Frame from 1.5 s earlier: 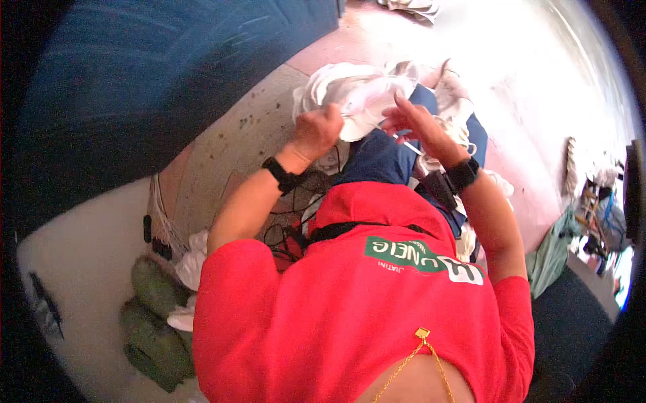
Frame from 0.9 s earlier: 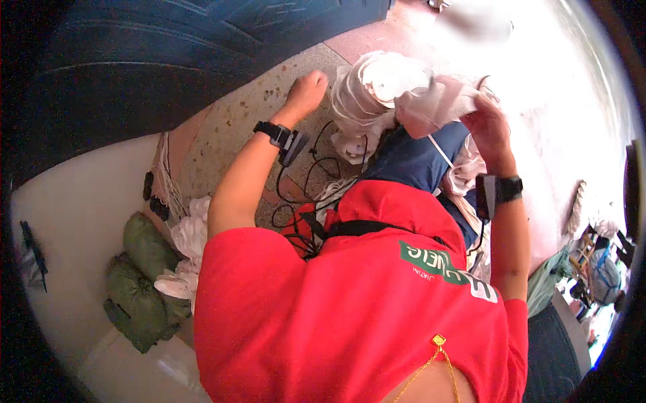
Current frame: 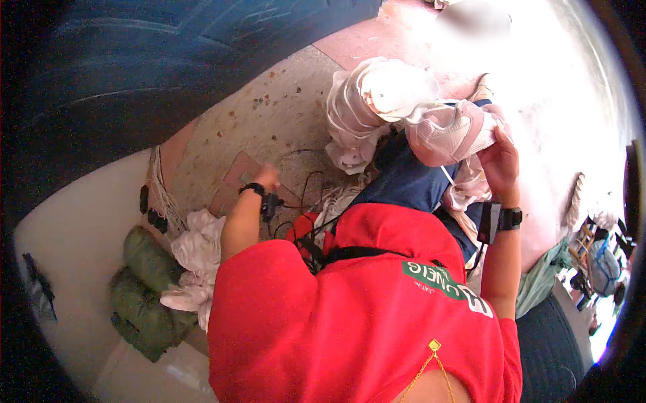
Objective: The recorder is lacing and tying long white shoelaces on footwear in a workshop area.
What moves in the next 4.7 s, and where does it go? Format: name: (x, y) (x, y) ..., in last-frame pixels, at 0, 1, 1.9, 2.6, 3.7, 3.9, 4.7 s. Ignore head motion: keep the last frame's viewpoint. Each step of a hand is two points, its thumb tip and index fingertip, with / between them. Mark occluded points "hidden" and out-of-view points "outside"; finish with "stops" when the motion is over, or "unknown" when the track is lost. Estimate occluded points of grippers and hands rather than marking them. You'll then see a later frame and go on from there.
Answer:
white and pink shoe upper: (450, 132) (465, 162) (484, 185) (495, 193) (488, 189) (491, 176) (488, 188)
left hand: (282, 173)/(280, 174) (408, 120)/(407, 124) (462, 161)/(451, 149) (466, 174)/(460, 157) (367, 116)/(355, 114) (352, 98)/(343, 96) (371, 57)/(362, 55)
right hand: (500, 127)/(486, 113) (501, 175)/(490, 165) (468, 199)/(455, 196) (502, 200)/(506, 196) (482, 181)/(487, 166) (464, 170)/(468, 158) (513, 140)/(510, 136)

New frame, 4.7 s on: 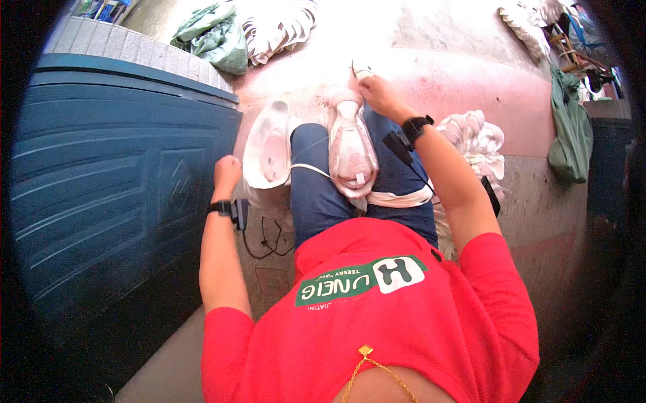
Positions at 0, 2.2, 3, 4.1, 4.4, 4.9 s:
long white shoelace: hidden (362, 118) (356, 130) (353, 132) (349, 129) (363, 132)
left hand: (232, 160)/(230, 163) (359, 127)/(357, 129) (351, 133)/(343, 132) (349, 132)/(342, 129) (346, 131)/(344, 119) (343, 132)/(351, 121)
right hand: (362, 89)/(360, 88) (369, 124)/(364, 117) (371, 131)/(372, 133) (363, 131)/(364, 132) (357, 131)/(353, 127) (375, 134)/(373, 122)

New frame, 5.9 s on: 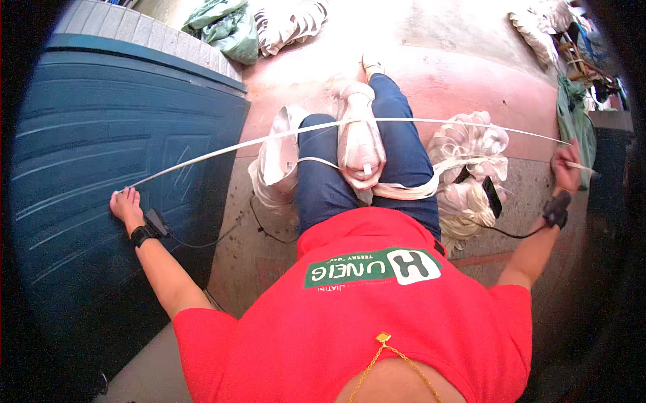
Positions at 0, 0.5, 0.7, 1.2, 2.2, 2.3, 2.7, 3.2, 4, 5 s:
left hand: (117, 192)/(121, 187) (283, 120)/(285, 112) (340, 135)/(342, 134) (338, 127)/(335, 128) (348, 130)/(339, 127) (343, 131)/(336, 128) (341, 130)/(339, 131) stops
right hand: (575, 149)/(575, 141) (438, 120)/(435, 114) (382, 130)/(382, 131) (376, 121)/(379, 124) (374, 130)/(376, 129) (373, 130)/(376, 128) (377, 131)/(373, 126) (372, 135)/(368, 128) (370, 130)/(369, 127) (349, 134)/(353, 132)

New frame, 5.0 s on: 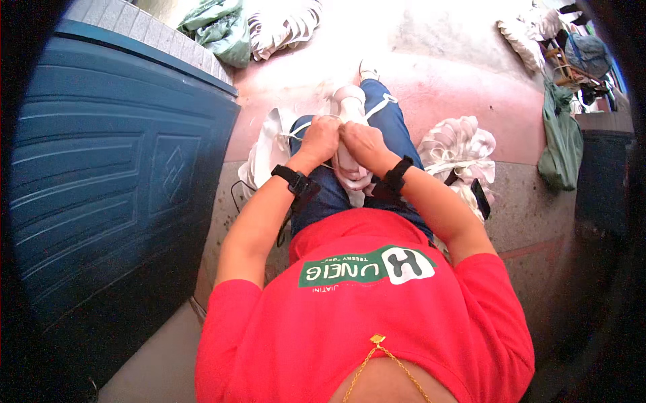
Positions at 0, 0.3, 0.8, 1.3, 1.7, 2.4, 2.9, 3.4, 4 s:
long white shoelace: (355, 121) (358, 118) (371, 117) (352, 119) (356, 124) (443, 82) (448, 70) (445, 72) (454, 77)
left hand: (336, 129)/(338, 128) (339, 131)/(340, 122) (410, 179)/(413, 174) (350, 125)/(351, 125) (347, 123)/(347, 124) (345, 109)/(348, 106) (367, 112)/(371, 101) (361, 115)/(356, 109) (348, 108)/(344, 102)
right hand: (345, 135)/(349, 134) (348, 133)/(355, 134) (387, 115)/(377, 118) (356, 120)/(350, 120) (361, 119)/(357, 120) (584, 87)/(574, 68) (586, 64)/(576, 49) (577, 55)/(565, 38) (572, 56)/(560, 34)

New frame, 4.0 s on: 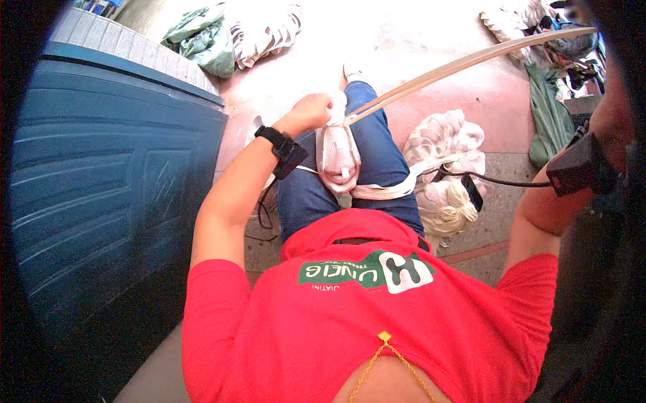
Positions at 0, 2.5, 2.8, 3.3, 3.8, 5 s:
long white shoelace: (424, 81) (332, 125) stops
left hand: (330, 114)/(327, 108) (92, 143)/(94, 143) (203, 123)/(205, 125) (314, 141)/(318, 138) (313, 135)/(308, 138) (319, 144)/(320, 137)
right hand: (550, 47)/(537, 25) (584, 75)/(580, 80) (431, 106)/(424, 99) (360, 133)/(360, 133) (356, 134)/(353, 134) (357, 142)/(353, 135)

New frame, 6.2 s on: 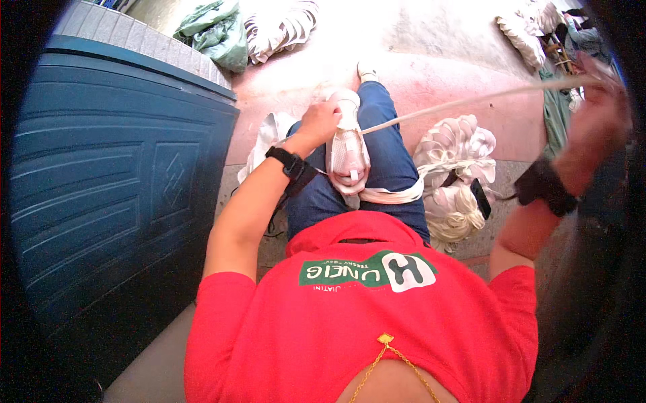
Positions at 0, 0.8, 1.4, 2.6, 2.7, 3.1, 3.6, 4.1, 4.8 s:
long white shoelace: hidden (367, 142) (372, 145) (379, 134) (382, 131) (373, 132) (353, 133) (345, 137) (343, 133)
left hand: (342, 119)/(338, 116) (349, 123)/(347, 120) (355, 120)/(358, 117) (326, 137)/(322, 140) (321, 134)/(318, 136) (336, 119)/(333, 113) (189, 88)/(189, 98) (296, 133)/(296, 137) (321, 141)/(319, 144)

